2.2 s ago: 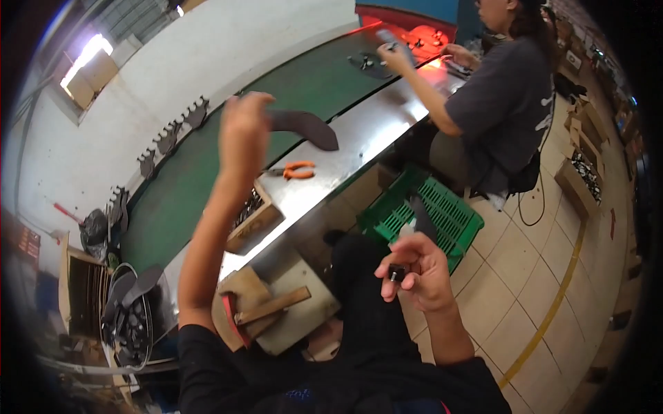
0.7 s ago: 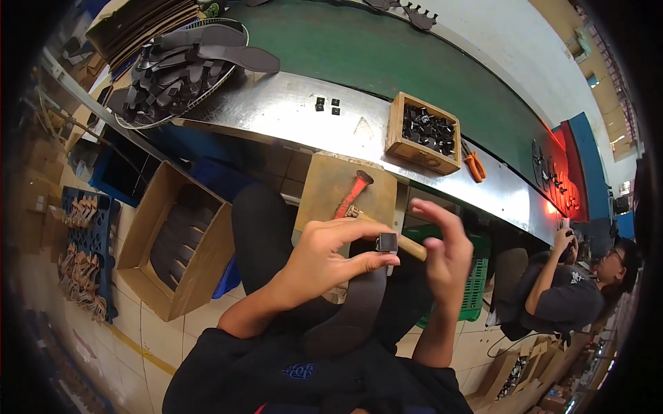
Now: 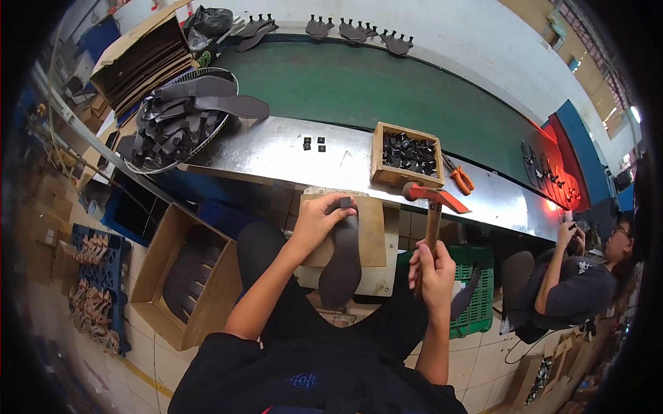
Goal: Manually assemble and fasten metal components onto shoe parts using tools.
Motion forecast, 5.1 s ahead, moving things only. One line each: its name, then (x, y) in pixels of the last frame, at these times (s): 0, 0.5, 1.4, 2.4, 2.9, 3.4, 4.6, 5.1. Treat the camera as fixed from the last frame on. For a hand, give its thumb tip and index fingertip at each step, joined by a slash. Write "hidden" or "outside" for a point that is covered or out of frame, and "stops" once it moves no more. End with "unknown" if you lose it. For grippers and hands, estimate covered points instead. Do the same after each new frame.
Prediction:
red-headed hammer with wooden handle: (432, 223) (397, 228) (458, 234) (352, 238) (347, 248) stops
dark heeled shoe sole: (343, 259) (340, 266) (340, 270) (351, 349) (353, 359) (226, 100) hidden hidden
small black heel tip: (346, 203) (349, 208) (348, 210) (361, 300) (370, 314) hidden hidden hidden
left hand: (352, 214)/(353, 200) (351, 217)/(355, 205) (349, 233)/(324, 171) (360, 319)/(339, 317) (366, 336)/(363, 334) (168, 95)/(169, 108) unknown
right hand: (421, 247)/(416, 247) (394, 260)/(393, 244) (416, 287)/(427, 252) (374, 267)/(374, 242) (377, 322)/(361, 310) (414, 235)/(397, 231) (463, 277)/(468, 271) (453, 287)/(462, 284)

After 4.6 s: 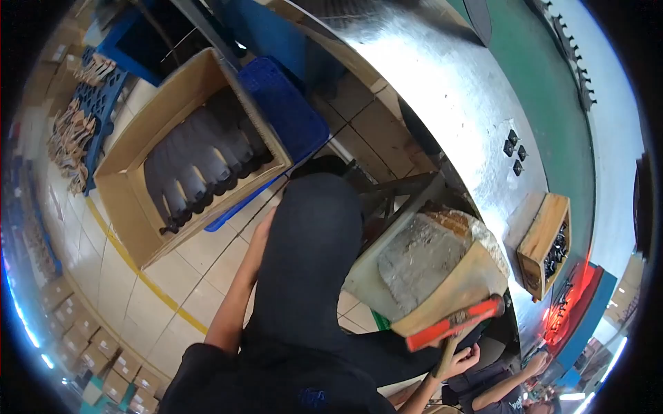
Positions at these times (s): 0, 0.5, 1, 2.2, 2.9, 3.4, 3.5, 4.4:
small black heel tip: hidden hidden hidden hidden (524, 401) (514, 397) (510, 386) (466, 332)
right hand: (470, 349)/(476, 346) (453, 341)/(459, 341) (460, 347)/(468, 345) (546, 239)/(550, 230) (532, 400)/(524, 394) (514, 402)/(522, 392) (508, 392)/(517, 383) (464, 338)/(467, 332)

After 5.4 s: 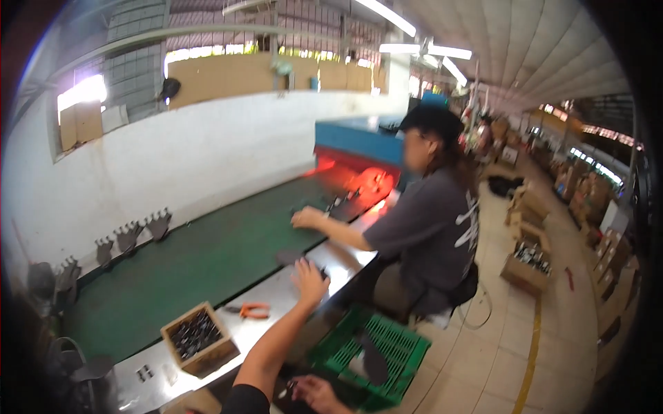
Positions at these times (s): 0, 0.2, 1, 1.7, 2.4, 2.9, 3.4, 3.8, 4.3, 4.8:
red-headed hammer with wooden handle: outside outside outside outside outside (236, 394) (244, 409) (236, 412) outside (209, 410)
dark heeled shoe sole: (295, 261) (311, 264) outside outside outside outside outside outside outside outside
small black heel tip: (291, 385) (285, 384) (243, 373) outside outside outside (186, 406) stops
left hand: (332, 279)/(316, 262) (346, 281)/(338, 272) (200, 387)/(197, 372) outside outside outside (196, 410)/(185, 400) (192, 412)/(187, 403) (192, 413)/(188, 403) outside/(158, 395)
right hand: (300, 383)/(296, 380) (303, 381)/(297, 377) (256, 372)/(249, 366) outside outside/(209, 394) outside/(248, 404) outside outside outside outside

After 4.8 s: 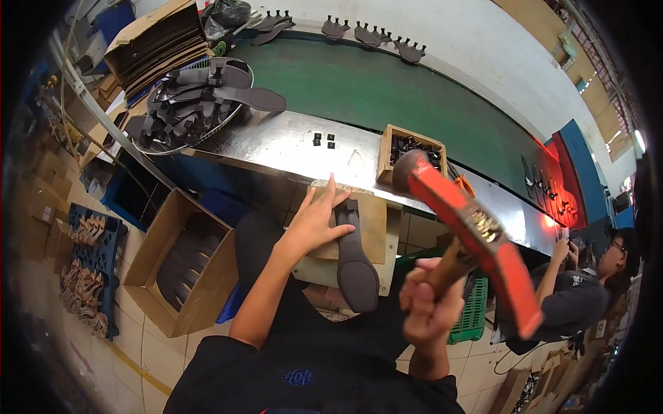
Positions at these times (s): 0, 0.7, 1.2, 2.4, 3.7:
red-headed hammer with wooden handle: (466, 243) (419, 206) (342, 235) (362, 235) (454, 286)
dark heeled shoe sole: (354, 259) (353, 268) (354, 341) (209, 55) hidden
small black heel tip: (351, 205) (357, 216) (372, 289) hidden hidden
left hand: (352, 229)/(331, 173) (351, 226)/(352, 213) (367, 307)/(364, 313) (173, 74)/(168, 78) (413, 147)/(412, 143)
right hand: (405, 274)/(413, 255) (410, 237)/(408, 227) (368, 257)/(362, 234) (390, 257)/(402, 240) (436, 291)/(429, 303)

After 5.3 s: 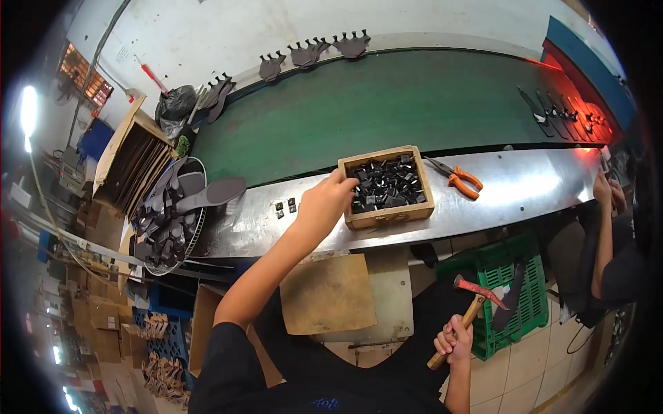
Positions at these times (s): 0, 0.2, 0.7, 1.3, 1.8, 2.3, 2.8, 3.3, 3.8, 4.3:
red-headed hammer with wooden handle: (471, 313) (471, 312) (462, 309) (484, 370) (453, 338) (489, 290) (485, 282) (487, 284) (482, 282) (485, 279)
dark heeled shoe sole: hidden hidden (610, 159) (610, 159) (610, 159) (610, 159) (610, 159) (610, 159) (528, 165) (336, 344)
small black heel tip: hidden hidden (388, 191) (410, 366) (412, 334) (458, 293) (465, 273) (467, 274) (457, 274) (459, 273)
left hand: (348, 194)/(350, 190) (356, 191)/(360, 190) (379, 186)/(383, 193) (397, 374)/(390, 364) (401, 334)/(400, 329) (444, 301)/(435, 299) (425, 289)/(420, 281) (497, 228)/(497, 215) (526, 193)/(526, 178) (344, 207)/(345, 197)
right hand: (458, 316)/(453, 331) (456, 317)/(450, 332) (442, 318)/(438, 306) (408, 382)/(415, 357) (412, 354)/(423, 329) (462, 298)/(461, 287) (471, 279)/(469, 276) (475, 278)/(471, 278) (465, 280)/(463, 278) (469, 275)/(464, 273)

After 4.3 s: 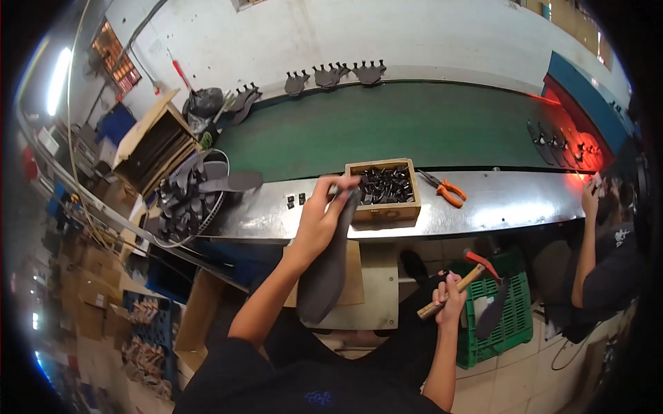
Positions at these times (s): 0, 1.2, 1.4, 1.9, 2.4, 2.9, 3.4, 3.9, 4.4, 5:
red-headed hammer with wooden handle: (466, 280) (376, 235) (378, 237) (363, 240) (318, 248) (311, 255) (308, 266) (335, 254) (320, 275) (312, 280)
dark heeled shoe sole: (329, 264) (301, 289) (302, 297) (304, 312) (301, 323) (302, 324) (300, 326) (295, 321) (297, 324) (292, 326)
small black heel tip: (442, 274) (355, 249) (354, 246) (338, 251) hidden hidden hidden (315, 267) (316, 267) hidden
left hand: (346, 193)/(347, 186) (314, 239)/(307, 235) (310, 252)/(302, 249) (313, 254)/(306, 248) (325, 275)/(325, 261) (319, 275)/(321, 261) (321, 275)/(318, 263) (315, 276)/(314, 262) (316, 275)/(316, 262) (328, 289)/(286, 243)
right hand: (451, 276)/(447, 275) (359, 249)/(359, 245) (358, 249)/(358, 246) (342, 253)/(343, 249) (323, 263)/(320, 254) (321, 267)/(318, 257) (328, 275)/(315, 263) (330, 279)/(332, 255) (323, 301)/(320, 272) (321, 303)/(315, 274)

